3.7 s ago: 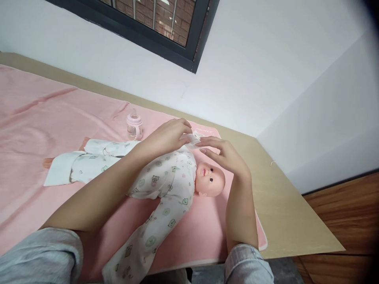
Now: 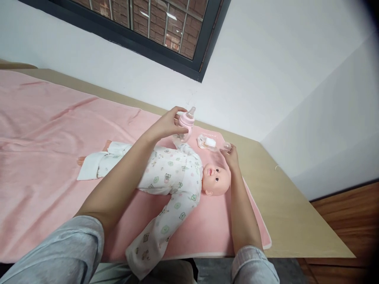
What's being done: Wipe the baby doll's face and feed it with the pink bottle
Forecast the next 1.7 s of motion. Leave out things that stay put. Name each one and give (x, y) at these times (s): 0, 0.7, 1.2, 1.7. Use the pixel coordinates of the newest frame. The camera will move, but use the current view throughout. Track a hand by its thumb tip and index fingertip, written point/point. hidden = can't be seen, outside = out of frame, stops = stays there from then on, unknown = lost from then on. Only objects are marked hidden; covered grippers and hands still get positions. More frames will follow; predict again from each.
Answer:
pink baby bottle: (185, 125) (208, 141) (209, 143) (212, 143)
clear bottle cap: (227, 148) (227, 132) (220, 129) (221, 130)
left hand: (186, 132)/(187, 113) (210, 152)/(215, 127) (211, 150)/(210, 122) (212, 152)/(213, 124)
right hand: (221, 149)/(228, 144) (219, 142)/(231, 121) (224, 143)/(236, 118) (210, 153)/(233, 120)

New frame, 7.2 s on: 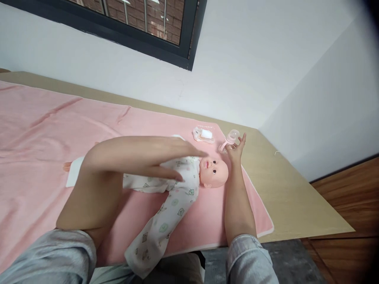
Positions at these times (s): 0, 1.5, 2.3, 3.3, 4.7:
pink baby bottle: (231, 143) (187, 128) (178, 128) (142, 126) (126, 128)
clear bottle cap: (234, 136) (193, 112) (193, 121) (222, 149) (221, 151)
left hand: (181, 176)/(206, 157) (186, 140)/(195, 116) (170, 135)/(183, 121) (144, 133)/(141, 118) (129, 117)/(118, 96)
right hand: (226, 144)/(245, 133) (191, 132)/(205, 102) (201, 127)/(211, 107) (221, 149)/(226, 142) (231, 146)/(235, 147)

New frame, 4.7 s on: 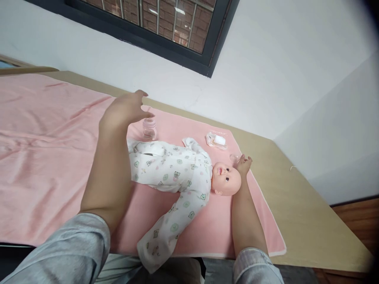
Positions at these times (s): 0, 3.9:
left hand: (154, 117)/(146, 97) (155, 133)/(144, 120)
right hand: (244, 155)/(248, 156) (191, 156)/(203, 160)

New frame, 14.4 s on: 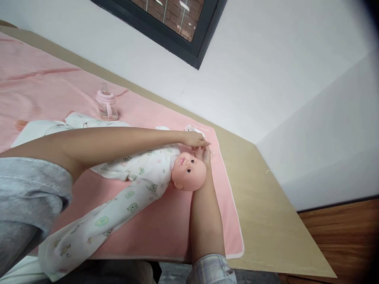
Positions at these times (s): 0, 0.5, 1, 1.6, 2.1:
white folded wipe: (200, 135) (195, 145) (194, 142) (192, 125) (188, 126)
left hand: (212, 148)/(201, 152) (199, 119)/(193, 134) (185, 127)/(185, 130) (185, 131)/(188, 117) (185, 131)/(187, 128)

